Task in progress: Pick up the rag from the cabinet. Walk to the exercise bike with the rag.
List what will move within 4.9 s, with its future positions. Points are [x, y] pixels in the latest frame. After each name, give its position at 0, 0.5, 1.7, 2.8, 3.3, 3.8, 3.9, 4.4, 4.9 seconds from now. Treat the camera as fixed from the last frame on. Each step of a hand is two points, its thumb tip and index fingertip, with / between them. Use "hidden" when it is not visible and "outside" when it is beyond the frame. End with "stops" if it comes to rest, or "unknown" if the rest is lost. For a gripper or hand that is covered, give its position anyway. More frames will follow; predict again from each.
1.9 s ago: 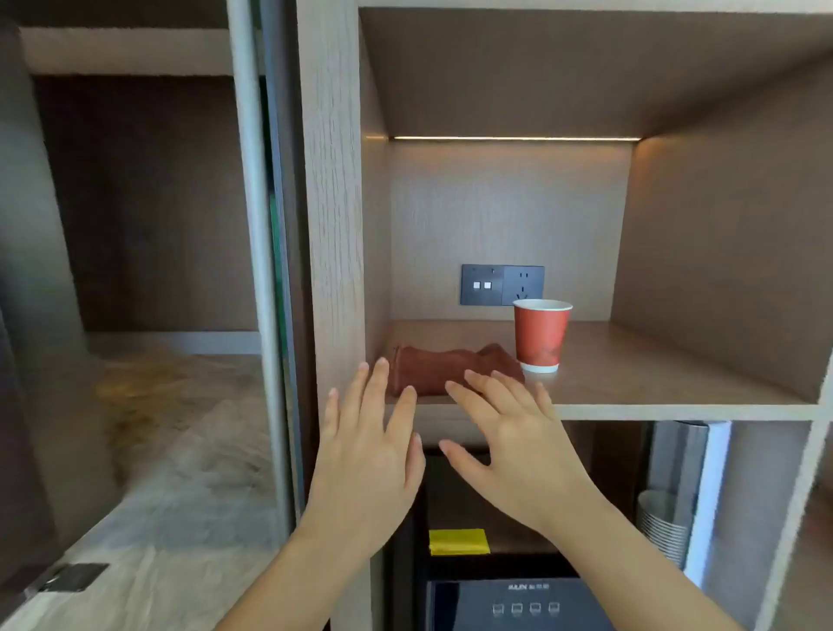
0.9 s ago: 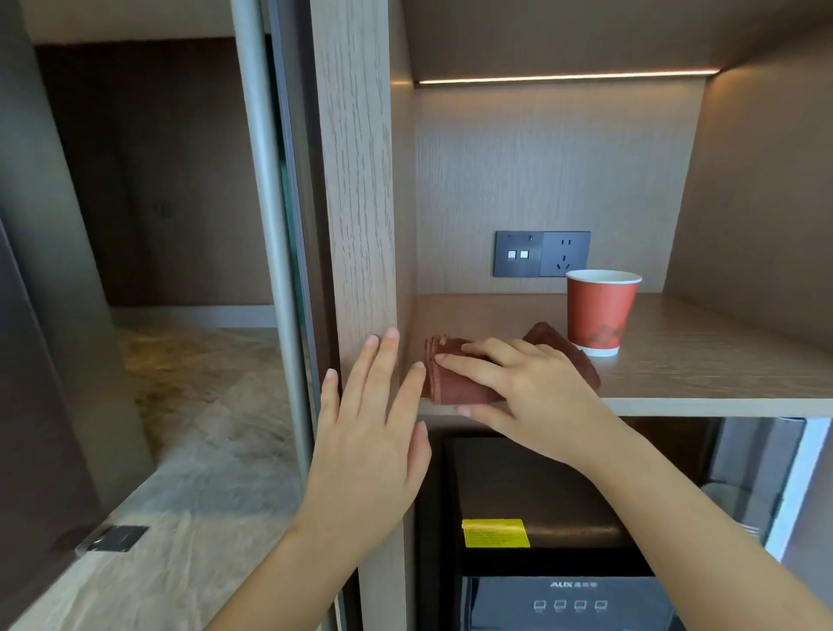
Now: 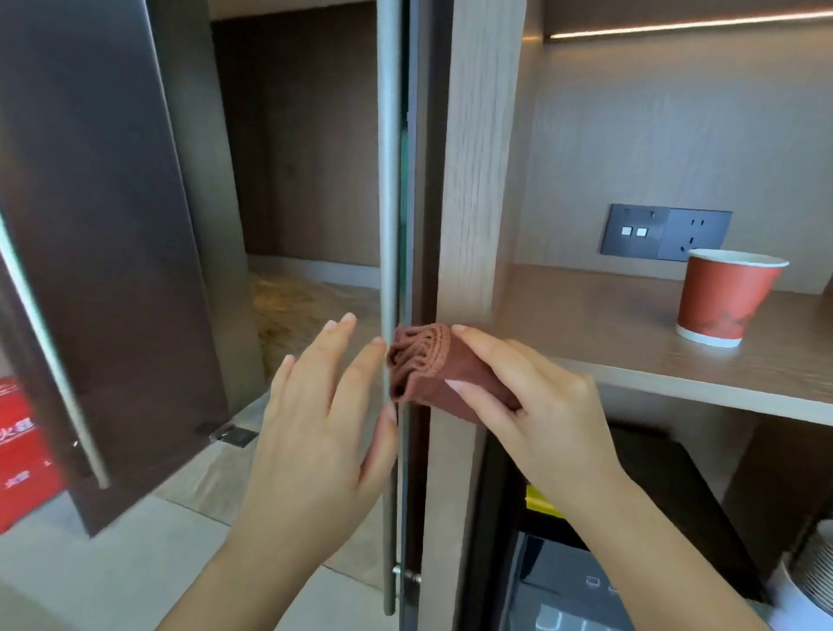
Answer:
right hand: [456, 372]/[458, 320] outside unknown

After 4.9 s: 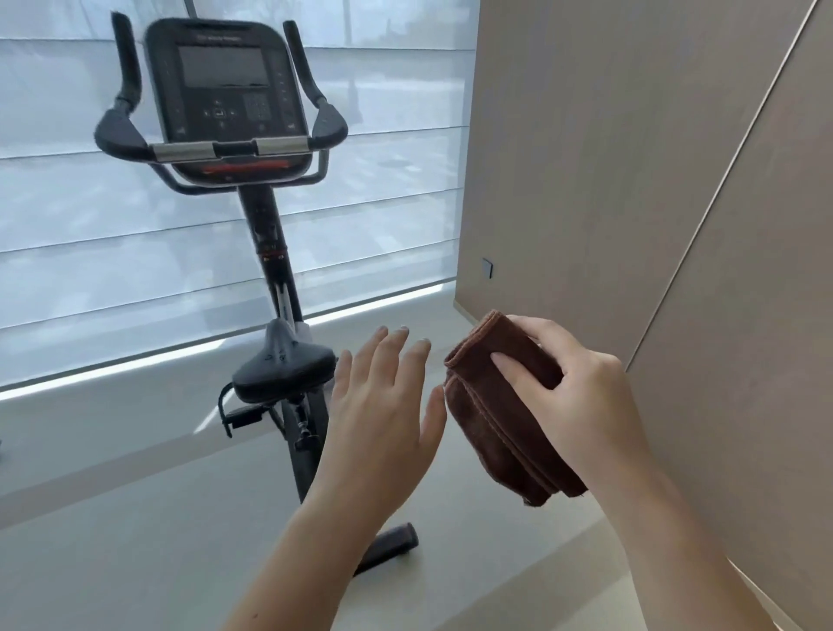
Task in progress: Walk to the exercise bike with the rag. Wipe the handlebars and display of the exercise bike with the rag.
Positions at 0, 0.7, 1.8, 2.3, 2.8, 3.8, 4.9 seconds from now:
brown rag: [506, 411] [479, 204] [391, 133] [344, 90] [324, 105] [319, 109] [325, 105]
left hand: [433, 390]/[421, 347] [444, 213]/[438, 196] [368, 126]/[360, 117] [326, 112]/[314, 110] [322, 125]/[305, 125] [330, 139]/[306, 138] [328, 129]/[307, 124]
right hand: [496, 358]/[497, 323] [474, 183]/[474, 169] [385, 117]/[383, 102] [340, 70]/[341, 61] [319, 112]/[307, 98] [313, 110]/[302, 100] [323, 109]/[317, 98]

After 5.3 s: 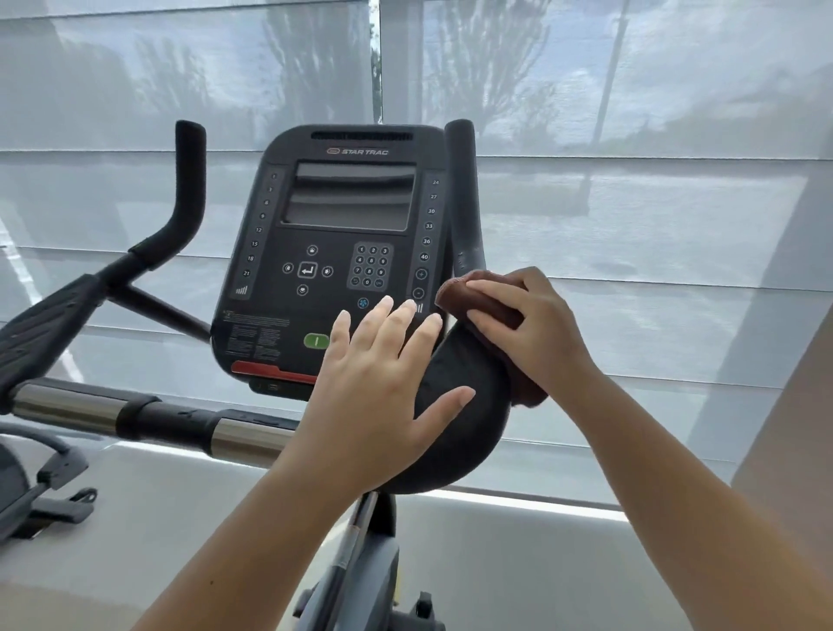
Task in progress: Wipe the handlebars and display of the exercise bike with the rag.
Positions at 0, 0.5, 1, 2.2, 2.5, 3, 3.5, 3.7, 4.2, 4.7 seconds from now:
brown rag: [489, 310] [512, 244] [485, 273] [454, 177] [478, 242] [477, 243] [483, 277] [463, 217] [479, 245] [489, 276]
left hand: [467, 382]/[432, 325] [532, 333]/[489, 276] [500, 362]/[477, 320] [494, 352]/[485, 307] [483, 355]/[474, 310] [486, 346]/[476, 307] [497, 335]/[491, 294] [499, 327]/[492, 283] [493, 329]/[496, 286] [488, 319]/[491, 284]
right hand: [471, 311]/[467, 279] [501, 250]/[496, 217] [471, 286]/[456, 267] [458, 192]/[451, 172] [471, 247]/[467, 224] [473, 245]/[472, 223] [474, 275]/[468, 252] [459, 220]/[454, 200] [471, 248]/[470, 225] [481, 272]/[477, 251]

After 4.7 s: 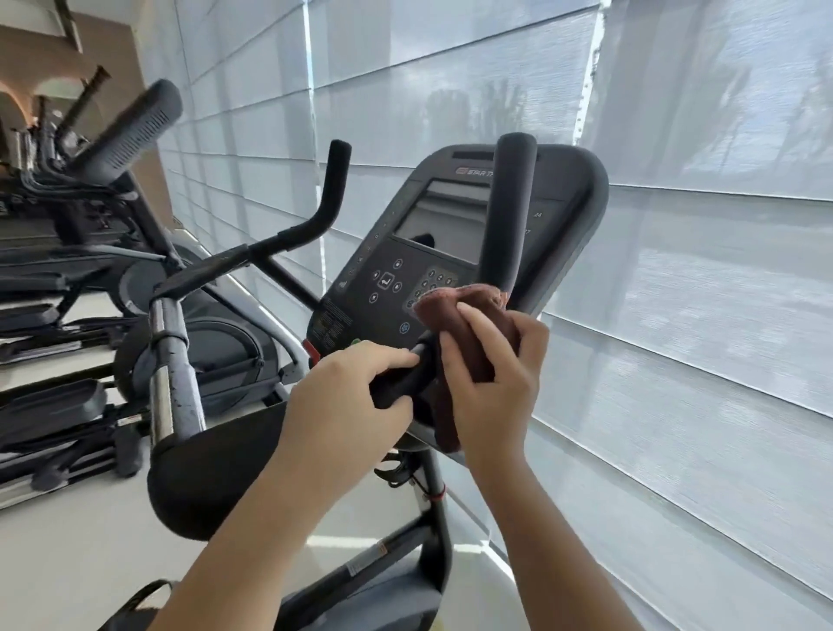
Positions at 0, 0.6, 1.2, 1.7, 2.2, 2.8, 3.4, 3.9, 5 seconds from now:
brown rag: [461, 341] [472, 325] [506, 255] [532, 227] [529, 209] [493, 279] [466, 327] [473, 241] [475, 209]
left hand: [401, 392]/[426, 348] [401, 399]/[427, 355] [400, 400]/[433, 358] [394, 399]/[428, 356] [402, 396]/[431, 353] [401, 405]/[428, 347] [398, 415]/[423, 347] [385, 405]/[412, 330] [375, 475]/[395, 414]
right hand: [446, 332]/[457, 304] [457, 323]/[466, 294] [502, 254]/[515, 226] [536, 206]/[549, 179] [543, 182]/[546, 161] [489, 272]/[508, 246] [452, 319]/[460, 288] [465, 255]/[468, 225] [460, 232]/[470, 206]

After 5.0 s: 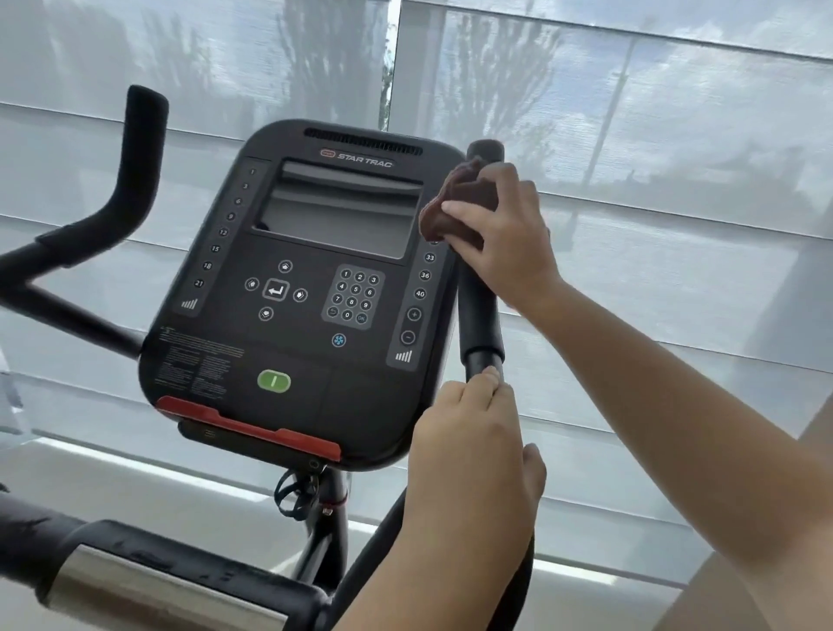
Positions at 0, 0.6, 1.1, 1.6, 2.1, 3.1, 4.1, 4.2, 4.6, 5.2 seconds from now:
brown rag: [462, 211] [491, 350] [522, 395] [518, 392] [478, 361] [485, 486] [218, 590] [219, 594] [40, 580] [10, 586]
left hand: [528, 487]/[506, 425] [524, 555]/[496, 461] [524, 551]/[501, 449] [525, 551]/[502, 452] [529, 563]/[506, 456] outside/[423, 535] outside/[79, 583] outside/[73, 585] outside outside
right hand: [450, 234]/[449, 207] [466, 358]/[458, 325] [488, 389]/[482, 359] [505, 370]/[511, 346] [457, 356]/[454, 327] [455, 443]/[450, 404] [137, 531]/[245, 483] [110, 597]/[224, 450] outside/[34, 453] outside/[49, 459]

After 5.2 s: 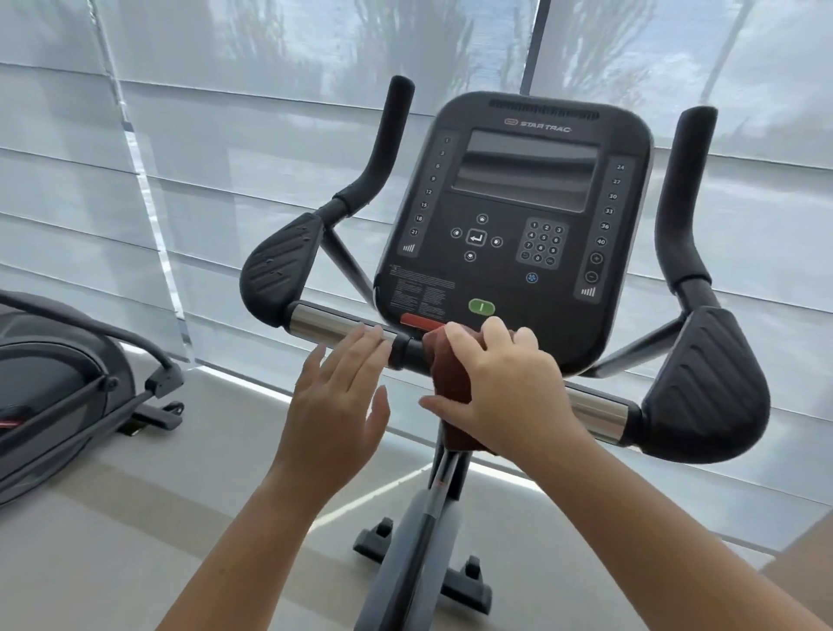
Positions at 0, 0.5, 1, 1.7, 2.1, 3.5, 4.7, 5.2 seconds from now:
brown rag: [452, 383] [427, 371] [445, 376] [468, 379] [486, 389] [596, 423] [573, 629] hidden
left hand: [378, 388]/[382, 346] [369, 395]/[389, 341] [379, 401]/[387, 344] [374, 409]/[388, 347] [389, 397]/[389, 348] [520, 413]/[495, 366] outside unknown
right hand: [421, 394]/[452, 321] [410, 391]/[432, 318] [413, 388]/[431, 329] [409, 365]/[418, 340] [432, 377]/[430, 338] [552, 432]/[546, 360] outside/[534, 561] unknown

